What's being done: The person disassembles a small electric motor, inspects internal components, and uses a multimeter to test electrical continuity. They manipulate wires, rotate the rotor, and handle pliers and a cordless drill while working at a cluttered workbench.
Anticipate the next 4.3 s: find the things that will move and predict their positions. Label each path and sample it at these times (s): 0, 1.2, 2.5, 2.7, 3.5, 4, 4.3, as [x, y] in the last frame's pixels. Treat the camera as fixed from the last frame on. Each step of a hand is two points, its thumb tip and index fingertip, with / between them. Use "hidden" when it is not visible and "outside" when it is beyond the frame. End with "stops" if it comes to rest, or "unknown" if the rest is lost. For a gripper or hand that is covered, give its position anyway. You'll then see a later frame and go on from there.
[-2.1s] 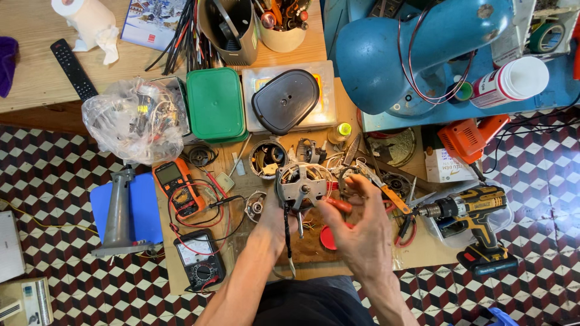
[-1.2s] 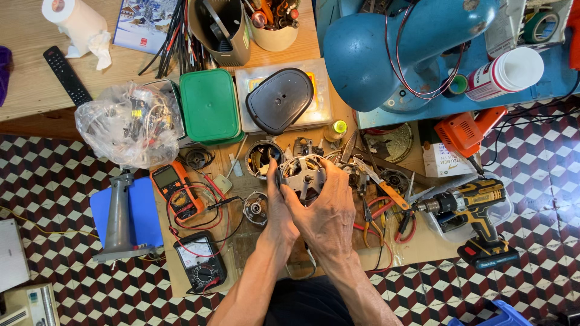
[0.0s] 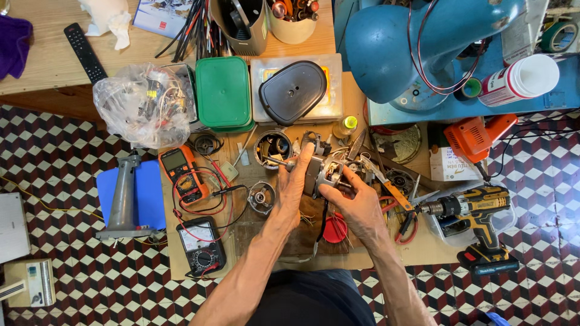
small grey electric motor: [319, 176] [317, 180] [312, 185] [315, 189] [306, 192] [299, 191] [301, 188]
left hand: [307, 154]/[302, 156] [313, 164]/[313, 166] [291, 167]/[307, 158] [299, 169]/[313, 161] [297, 176]/[303, 165] [276, 165]/[291, 167] [268, 164]/[264, 168]
right hand: [325, 190]/[341, 167] [332, 185]/[326, 178] [314, 218]/[332, 169] [315, 221]/[335, 173] [302, 220]/[327, 176] [288, 213]/[324, 172] [287, 205]/[327, 169]

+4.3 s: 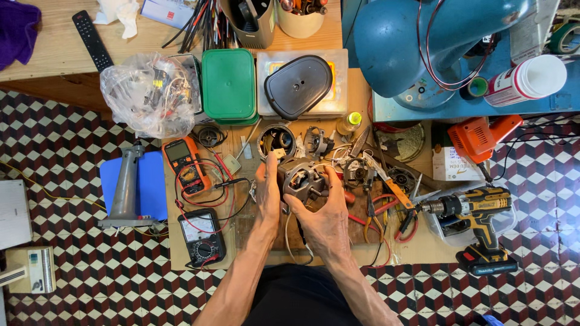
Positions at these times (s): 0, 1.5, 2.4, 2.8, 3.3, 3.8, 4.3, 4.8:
small grey electric motor: [303, 184] [303, 188] [277, 186] [285, 184] [293, 188] [316, 210] [310, 218] [317, 203]
left hand: [270, 159]/[265, 164] [287, 179]/[303, 182] [250, 181]/[298, 184] [253, 180]/[300, 182] [260, 184]/[297, 183] [325, 242]/[314, 194] [291, 231]/[316, 234] [275, 244]/[267, 210]
right hand: [288, 200]/[328, 166] [300, 188]/[326, 167] [340, 176]/[332, 191] [345, 175]/[344, 198] [340, 178]/[327, 195] [368, 201]/[332, 198] [337, 231]/[318, 203] [324, 244]/[346, 175]

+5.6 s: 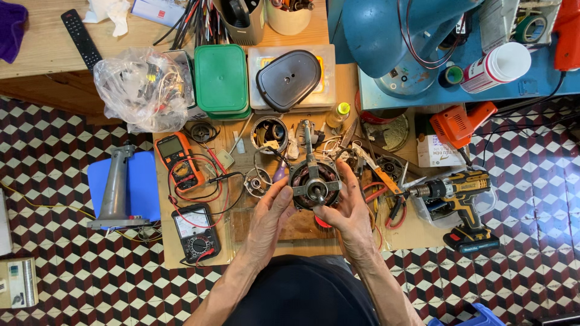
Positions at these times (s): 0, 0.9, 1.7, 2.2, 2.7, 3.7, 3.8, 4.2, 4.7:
small grey electric motor: [314, 184] [311, 185] [306, 185] [304, 184] [305, 185] [311, 185] [310, 185] [310, 183] [290, 183]
left hand: [283, 191]/[294, 177] [285, 195]/[290, 180] [276, 193]/[293, 177] [274, 194]/[291, 177] [276, 194]/[293, 179] [285, 191]/[295, 175] [282, 189]/[292, 173] [294, 182]/[297, 167] [313, 207]/[281, 165]
right hand: [315, 211]/[342, 163] [317, 213]/[341, 162] [308, 212]/[337, 160] [306, 211]/[335, 158] [309, 211]/[335, 161] [308, 212]/[337, 163] [308, 210]/[338, 163] [304, 208]/[338, 166] [350, 204]/[368, 171]

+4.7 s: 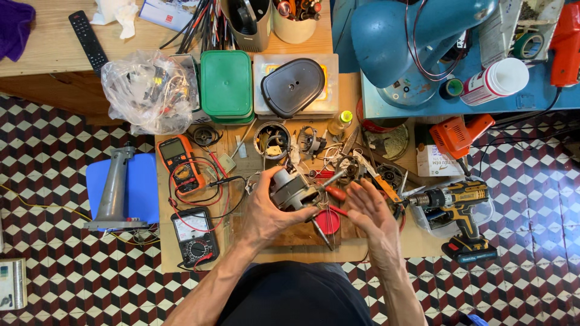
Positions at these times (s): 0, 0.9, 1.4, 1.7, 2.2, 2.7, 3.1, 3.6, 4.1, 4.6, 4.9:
small grey electric motor: [292, 189] [298, 215] [341, 189] [315, 212] [247, 229] [229, 214] [232, 207] [150, 217] [238, 223] [270, 215] [277, 210]
left hand: [315, 214]/[284, 171] [295, 250]/[308, 200] [308, 230]/[289, 182] [306, 238]/[293, 201] [246, 254]/[233, 213] [242, 240]/[207, 188] [237, 232]/[213, 181] [116, 243]/[145, 203] [228, 240]/[228, 196] [274, 243]/[259, 188] [289, 240]/[265, 185]
right hand: [351, 211]/[368, 179] [318, 252]/[339, 192] [320, 226]/[352, 178] [298, 237]/[336, 193] [246, 261]/[278, 200] [271, 216]/[273, 190] [256, 230]/[256, 221] [310, 237]/[316, 233] [318, 211]/[318, 212] [296, 213]/[299, 209] [298, 207]/[304, 197]

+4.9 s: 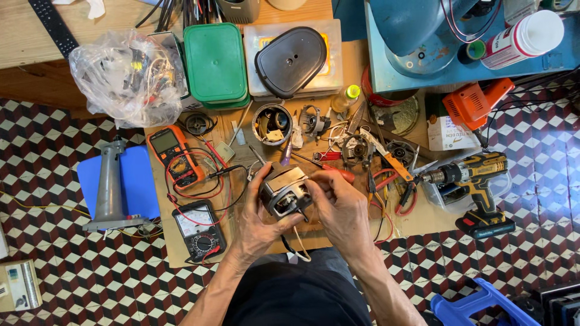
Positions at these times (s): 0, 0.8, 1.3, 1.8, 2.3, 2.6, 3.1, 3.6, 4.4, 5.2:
small grey electric motor: [285, 191] [282, 194] [259, 193] [270, 195] [266, 207] [265, 199] [266, 203] [266, 205] [267, 201] [260, 210]
yellow and black cordless drill: [477, 177] [477, 177] [477, 177] [477, 177] [448, 155] [493, 185] [443, 224] [420, 212] [417, 218] [440, 243]
left hand: [302, 222]/[270, 166] [282, 202]/[271, 173] [257, 204]/[246, 177] [265, 207]/[255, 183] [263, 218]/[248, 192] [269, 211]/[243, 183] [271, 218]/[240, 185] [277, 221]/[239, 187] [277, 217]/[239, 185] [294, 224]/[222, 203]
right hand: [309, 186]/[314, 174] [333, 183]/[320, 179] [444, 221]/[453, 201] [462, 190]/[448, 192] [435, 175]/[451, 166] [456, 205]/[468, 181] [404, 220]/[403, 197] [390, 215]/[387, 199] [385, 216]/[384, 198] [401, 223]/[393, 195]

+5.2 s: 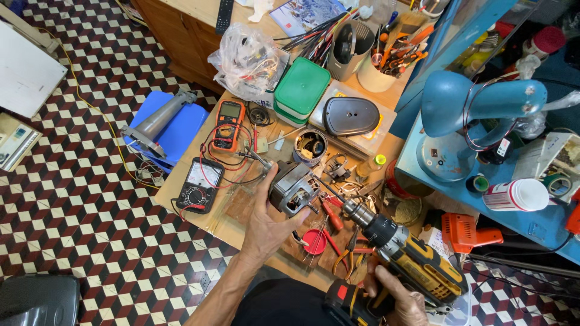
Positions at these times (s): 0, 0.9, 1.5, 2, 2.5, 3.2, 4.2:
small grey electric motor: [294, 187] [297, 189] [291, 192] [303, 206] [303, 199] [315, 201] [296, 198]
yellow and black cordless drill: [412, 267] [404, 261] [452, 287] [439, 291] [431, 276] stops
left hand: [307, 214]/[275, 165] [312, 215]/[284, 165] [299, 206]/[280, 172] [283, 191]/[316, 204] [280, 188]/[322, 203] [289, 187]/[340, 208] [273, 193]/[298, 189]
right hand: [379, 270]/[382, 250] [382, 262]/[377, 246] [420, 287]/[420, 282] [424, 290]/[423, 284] [411, 253]/[401, 252] [375, 222]/[364, 237] [355, 202]/[342, 219]

